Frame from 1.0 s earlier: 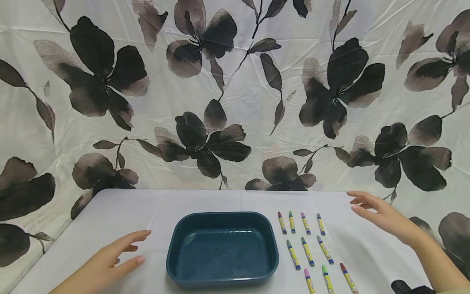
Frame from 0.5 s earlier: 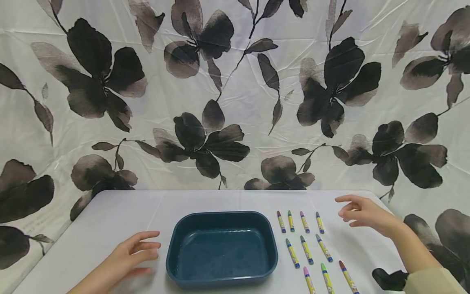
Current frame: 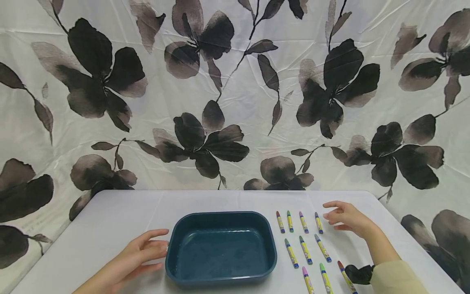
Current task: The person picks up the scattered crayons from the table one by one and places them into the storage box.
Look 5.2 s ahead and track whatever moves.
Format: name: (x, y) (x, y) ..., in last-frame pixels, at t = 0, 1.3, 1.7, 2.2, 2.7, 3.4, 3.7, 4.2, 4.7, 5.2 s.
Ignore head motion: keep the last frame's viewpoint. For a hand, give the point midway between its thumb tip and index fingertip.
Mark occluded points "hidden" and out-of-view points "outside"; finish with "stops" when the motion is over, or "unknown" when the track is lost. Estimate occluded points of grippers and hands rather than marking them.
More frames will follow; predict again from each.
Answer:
gray crayon with yellow wrapper: (319, 223) (319, 225) (320, 224) (321, 224) (321, 224) (308, 212) (304, 209) (291, 207) (275, 210) (257, 218)
left hand: (162, 236) (169, 234) stops
right hand: (316, 210) (308, 216) (308, 216) (309, 216) (308, 213) (297, 202) (293, 199) (279, 197) (263, 200) (246, 208)

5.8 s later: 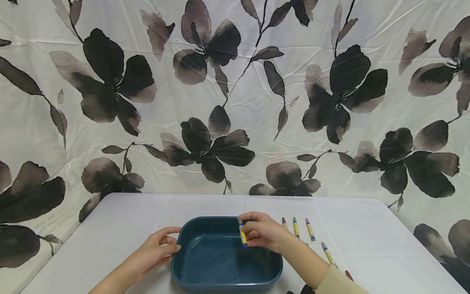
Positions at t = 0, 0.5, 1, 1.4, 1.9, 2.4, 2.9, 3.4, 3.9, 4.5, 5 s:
gray crayon with yellow wrapper: (242, 234) (227, 241) (218, 250) (188, 259) stops
right hand: (232, 221) (217, 230) (208, 239) (210, 238) (220, 228) (233, 223) (246, 222) (260, 217) (276, 214) (292, 215) (298, 216)

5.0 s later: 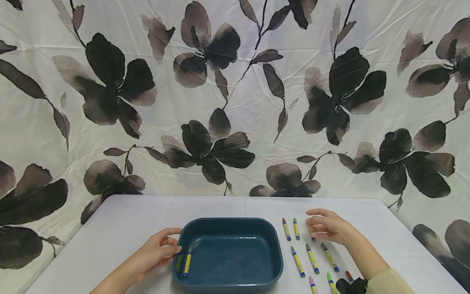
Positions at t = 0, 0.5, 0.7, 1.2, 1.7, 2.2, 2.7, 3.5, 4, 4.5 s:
purple crayon with yellow wrapper: (311, 233) (311, 233) (311, 233) (311, 233) (310, 230) (311, 230) (310, 229) (305, 225) (300, 225) (294, 223)
right hand: (298, 217) (304, 218) (304, 218) (303, 222) (299, 225) (301, 224) (300, 222) (296, 219) (290, 219) (282, 216)

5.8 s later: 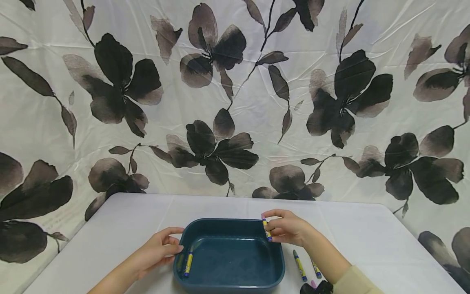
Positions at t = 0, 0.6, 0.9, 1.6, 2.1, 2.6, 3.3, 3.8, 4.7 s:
purple crayon with yellow wrapper: (267, 229) (250, 235) (243, 239) (233, 252) (225, 253) (194, 256) stops
right hand: (256, 221) (242, 226) (235, 231) (225, 244) (219, 245) (219, 237) (252, 210) (275, 208) (292, 213)

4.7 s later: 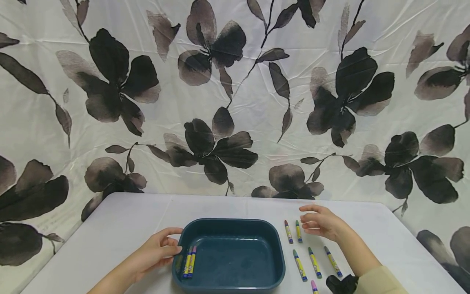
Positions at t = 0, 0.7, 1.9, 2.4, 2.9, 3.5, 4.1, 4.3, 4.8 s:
green crayon with yellow wrapper: (298, 231) (298, 231) (299, 232) (300, 227) (294, 222) (283, 223) (266, 230) (259, 233) (247, 241)
right hand: (292, 213) (293, 224) (291, 227) (291, 221) (285, 216) (272, 216) (255, 221) (250, 224) (238, 232)

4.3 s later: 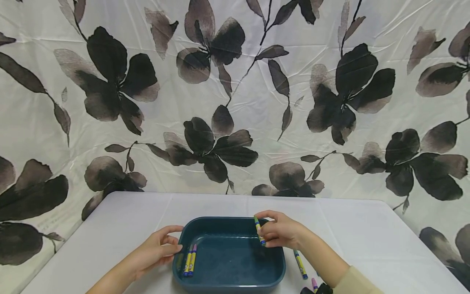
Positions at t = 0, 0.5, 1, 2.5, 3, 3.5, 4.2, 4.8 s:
green crayon with yellow wrapper: (259, 231) (247, 239) (236, 250) (197, 267) stops
right hand: (249, 223) (238, 230) (226, 243) (255, 208) (272, 203) (280, 205) (283, 219) (281, 223)

